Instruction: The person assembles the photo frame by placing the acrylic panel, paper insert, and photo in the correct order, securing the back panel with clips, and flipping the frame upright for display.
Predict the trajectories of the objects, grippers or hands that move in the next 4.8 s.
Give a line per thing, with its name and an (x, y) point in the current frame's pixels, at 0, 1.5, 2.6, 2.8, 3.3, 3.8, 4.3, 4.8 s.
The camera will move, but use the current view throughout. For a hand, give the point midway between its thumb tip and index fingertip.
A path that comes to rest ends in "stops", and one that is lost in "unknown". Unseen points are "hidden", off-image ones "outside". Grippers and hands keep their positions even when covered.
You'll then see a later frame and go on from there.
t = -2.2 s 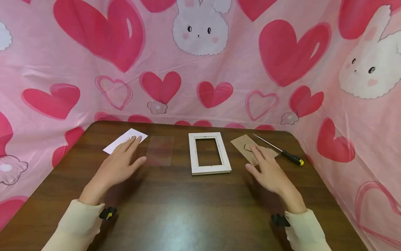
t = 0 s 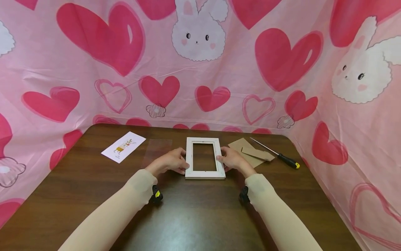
white photo frame: (204, 158) (196, 163) stops
clear acrylic panel: (157, 151) (157, 151) (157, 154) (156, 155) (155, 155) (156, 155) (154, 152) (164, 146)
left hand: (187, 162) (173, 159) (150, 155) (149, 154) (149, 153) (147, 153) (143, 149) (155, 138)
right hand: (218, 154) (212, 161) stops

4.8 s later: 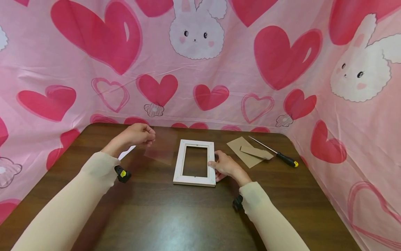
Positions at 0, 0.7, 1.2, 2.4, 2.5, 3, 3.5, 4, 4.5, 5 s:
clear acrylic panel: (162, 146) (187, 153) (196, 161) stops
left hand: (153, 138) (178, 148) (185, 154) (188, 149) (188, 150) (188, 154) (188, 155) (187, 154) (177, 145) (149, 136)

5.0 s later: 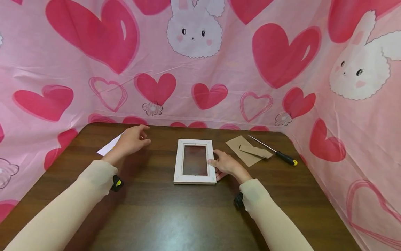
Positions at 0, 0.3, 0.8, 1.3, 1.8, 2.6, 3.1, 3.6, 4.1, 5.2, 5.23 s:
white photo card with deer picture: (112, 145) (112, 145) (128, 143) (131, 145) (134, 145) (135, 134) (129, 142) (142, 141) (162, 143) (189, 155) (189, 155)
left hand: (148, 135) (130, 139) (127, 146) (129, 148) (131, 150) (126, 135) (120, 131) (132, 128) (152, 135) (178, 148) (178, 148)

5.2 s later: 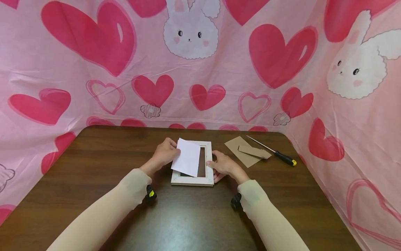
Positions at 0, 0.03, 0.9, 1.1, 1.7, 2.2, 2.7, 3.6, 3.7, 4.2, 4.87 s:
left hand: (176, 150) (176, 150) (184, 152) (184, 153) (186, 154) (187, 154) (180, 150) (177, 161) stops
right hand: (208, 159) (208, 159) (208, 159) (208, 159) (208, 159) (208, 159) (208, 159) (208, 159) (208, 159) (226, 147) (249, 147)

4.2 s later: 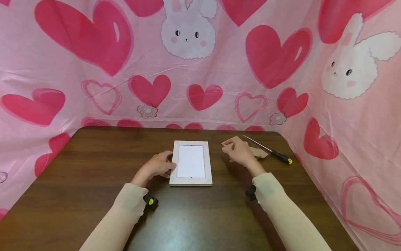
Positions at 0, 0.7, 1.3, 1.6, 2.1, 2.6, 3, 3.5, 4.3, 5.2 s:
brown backing board with stand: (251, 151) (241, 151) (241, 152) (242, 153) (243, 152) (242, 153) (235, 147) (214, 145) (193, 156) (191, 158)
right hand: (224, 147) (246, 147) (246, 150) (247, 152) (249, 149) (249, 148) (243, 141) (222, 139) (201, 152) (200, 155)

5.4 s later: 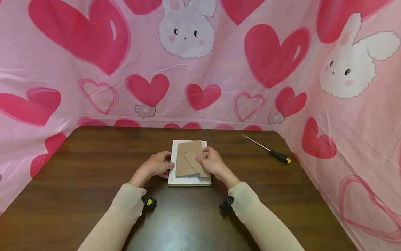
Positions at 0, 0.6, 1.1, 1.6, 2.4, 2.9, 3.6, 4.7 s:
right hand: (198, 155) (198, 157) (198, 156) (198, 155) (197, 156) (196, 157) (208, 151) (277, 153)

